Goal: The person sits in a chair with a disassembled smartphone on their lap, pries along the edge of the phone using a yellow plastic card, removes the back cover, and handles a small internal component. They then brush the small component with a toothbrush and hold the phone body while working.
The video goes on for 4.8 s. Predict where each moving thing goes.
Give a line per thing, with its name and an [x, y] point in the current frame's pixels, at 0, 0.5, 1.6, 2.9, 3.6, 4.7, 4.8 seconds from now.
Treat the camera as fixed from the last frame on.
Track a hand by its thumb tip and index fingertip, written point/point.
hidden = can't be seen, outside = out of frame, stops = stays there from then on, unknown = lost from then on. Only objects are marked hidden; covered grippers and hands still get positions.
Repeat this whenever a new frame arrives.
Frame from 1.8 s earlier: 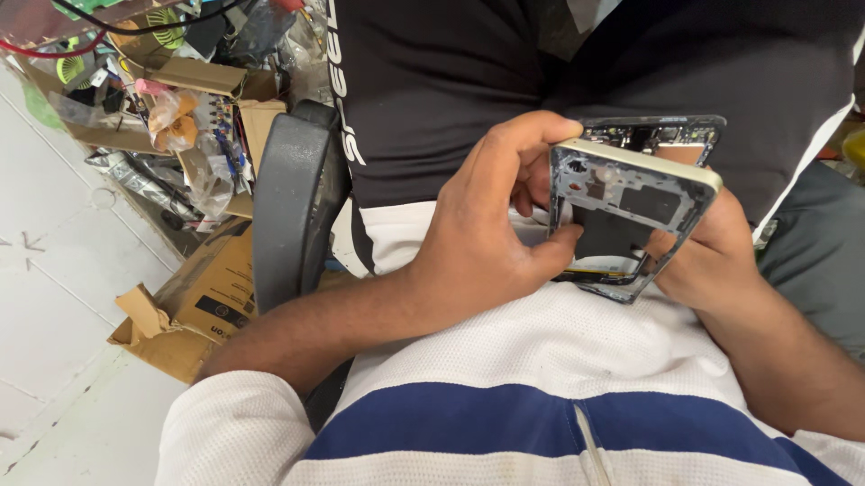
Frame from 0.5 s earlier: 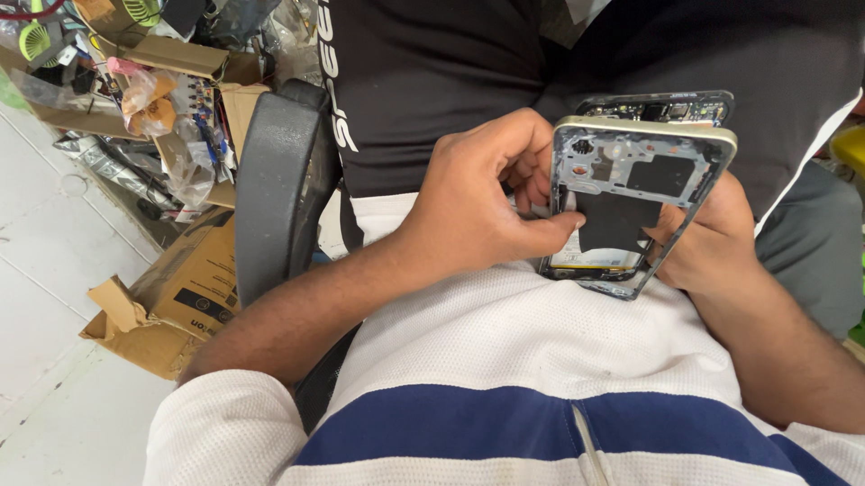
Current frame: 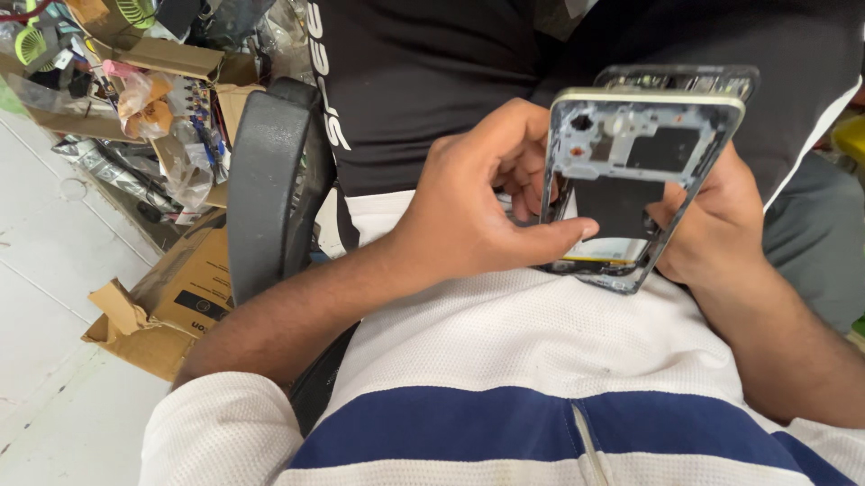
gold-edged phone back frame: [632, 186] [678, 160] [548, 151] hidden hidden hidden hidden
opened smartphone body with battery: [646, 169] [681, 116] [731, 85] outside outside outside outside
small black speaker module: hidden hidden hidden [682, 245] hidden outside outside
left hand: [582, 226]/[566, 155] [608, 205]/[617, 127] [486, 229]/[492, 157] unknown
right hand: [658, 179]/[650, 136] [677, 156]/[666, 114] [682, 114]/[742, 43] outside outside outside outside

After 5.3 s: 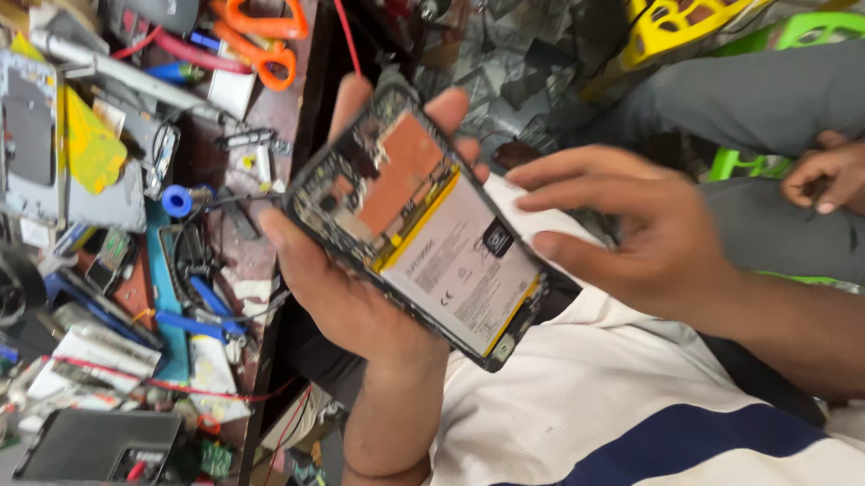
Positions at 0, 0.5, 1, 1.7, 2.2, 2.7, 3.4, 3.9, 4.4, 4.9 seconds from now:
opened smartphone body with battery: [422, 227] [449, 222] [394, 224] [438, 225] [437, 228] [417, 256] [405, 252] [454, 241] [459, 240] [441, 247]
small black speaker module: [501, 350] [478, 338] [460, 330] [466, 326] [477, 337] [444, 356] [433, 357] [466, 358] [498, 358] [487, 344]
left hand: [257, 228]/[360, 110] [333, 236]/[410, 122] [254, 215]/[322, 124] [312, 202]/[384, 180] [331, 190]/[417, 166] [292, 250]/[349, 253] [306, 247]/[390, 169] [353, 225]/[428, 194] [361, 218]/[432, 182] [337, 249]/[404, 175]
right hand: [545, 243]/[532, 215] [525, 232]/[535, 222] [523, 209]/[538, 180] [539, 224]/[510, 230] [561, 286]/[509, 250] [550, 281]/[522, 278] [498, 227]/[474, 167] [465, 208]/[458, 179] [511, 253]/[481, 169] [620, 261]/[602, 216]

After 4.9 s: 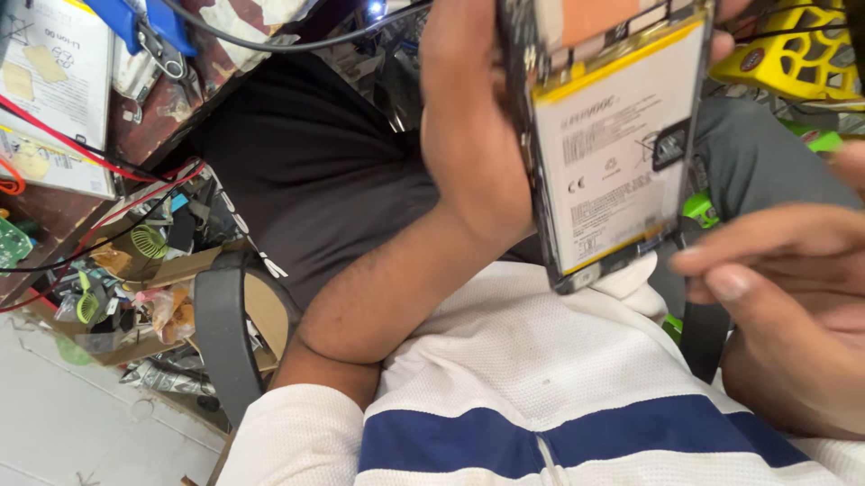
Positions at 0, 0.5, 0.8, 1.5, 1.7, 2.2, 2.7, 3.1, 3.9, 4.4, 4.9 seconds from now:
opened smartphone body with battery: [611, 128] [604, 151] [627, 169] [662, 207] [633, 208] [475, 118] [471, 129] [484, 133] [476, 129] [470, 136] [456, 133]
small black speaker module: [584, 278] hidden hidden hidden hidden [674, 330] [651, 344] [659, 339] [740, 232] [727, 225] [712, 212]
left hand: [440, 14]/outside [425, 318]/outside [463, 385]/[628, 26] [492, 420]/[695, 77] [435, 393]/[589, 93] [247, 104]/[344, 29] [236, 63]/[345, 83] [245, 78]/[348, 92] [253, 77]/[352, 82] stops
right hand: [726, 259]/[760, 209] [603, 288]/[776, 127] [573, 273]/[725, 118] [566, 258]/[706, 96] [577, 274]/[678, 122] [651, 316]/[650, 366] [636, 331]/[637, 360] [642, 332]/[650, 367] [768, 261]/[791, 237] [780, 256]/[767, 242] [777, 247]/[753, 243]

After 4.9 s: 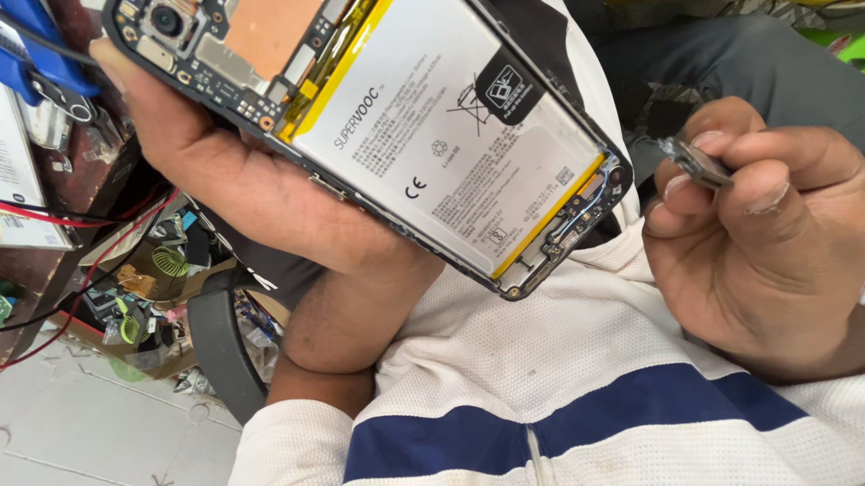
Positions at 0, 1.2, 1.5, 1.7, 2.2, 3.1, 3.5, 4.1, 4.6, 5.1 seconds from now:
opened smartphone body with battery: [392, 121] [404, 164] [427, 243] [377, 305] outside outside outside [348, 313] [343, 256] [344, 297]
small black speaker module: [695, 162] [737, 144] [741, 132] [724, 138] [615, 371] [624, 435] [615, 397] [600, 333] [456, 215] [379, 163]
left hand: [154, 98]/[253, 85] [145, 110]/[401, 97] [194, 51]/[400, 55] [237, 48]/[373, 34] outside outside outside [185, 247]/[271, 199] [352, 193]/[268, 180] [388, 181]/[324, 131]
right hand: [772, 192]/[743, 191] [765, 162]/[743, 183] [755, 163]/[741, 172] [753, 164]/[759, 144] [632, 358]/[602, 279] [636, 407]/[620, 370] [611, 352]/[575, 405] [625, 312]/[661, 343] [477, 204]/[435, 177] [412, 183]/[374, 124]

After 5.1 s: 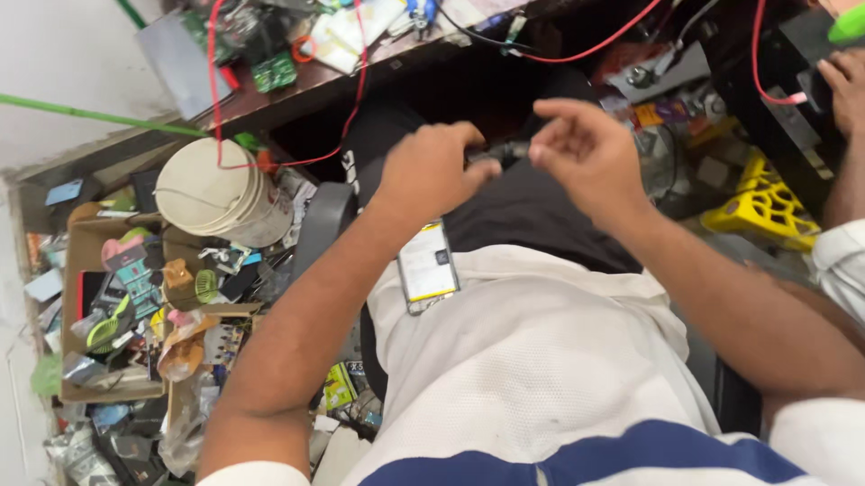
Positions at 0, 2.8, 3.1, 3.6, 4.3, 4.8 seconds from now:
small black speaker module: [506, 153] [511, 87] [507, 78] [498, 100] [501, 98] [503, 107]
orange and white toothbrush: hidden hidden hidden [577, 164] [576, 186] [580, 186]
left hand: [498, 178]/[474, 144] [501, 100]/[494, 79] [485, 85]/[477, 77] [492, 86]/[506, 86] [498, 92]/[507, 84] [500, 100]/[509, 95]
right hand: [527, 153]/[527, 106] outside [612, 168]/[599, 180] [569, 154]/[592, 184] [573, 179]/[606, 202] [572, 185]/[601, 206]

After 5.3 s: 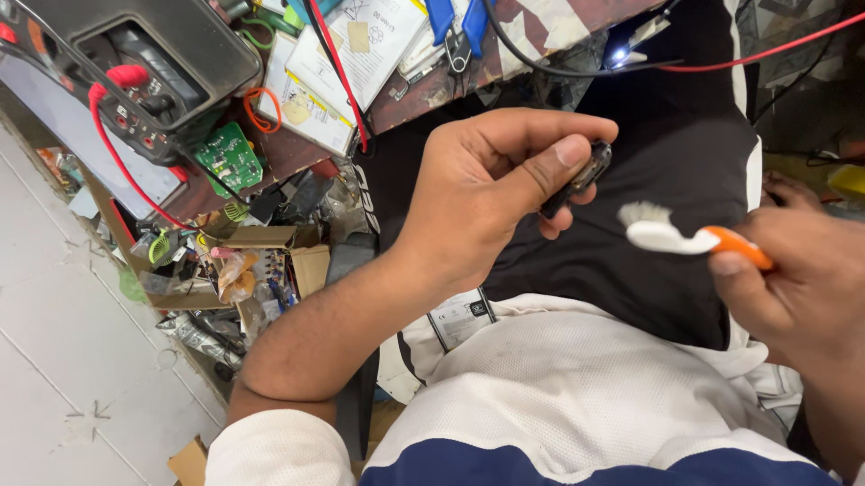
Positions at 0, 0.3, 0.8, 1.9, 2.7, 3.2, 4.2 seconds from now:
small black speaker module: [578, 178] [595, 190] [605, 193] [680, 399] [616, 278] [625, 262] [631, 263]
orange and white toothbrush: [711, 240] [706, 233] [691, 233] hidden [854, 309] [708, 289] [721, 277]
left hand: [575, 147]/[603, 128] [596, 162]/[616, 152] [606, 173]/[623, 165] [652, 372]/[683, 365] [614, 252]/[643, 235] [614, 247]/[637, 225] [626, 258]/[641, 241]
right hand: [701, 248]/[736, 274] [696, 240]/[735, 267] [691, 237]/[731, 269] [745, 157]/[732, 166] [752, 198]/[733, 202] [701, 288]/[713, 291] [697, 280]/[716, 282]

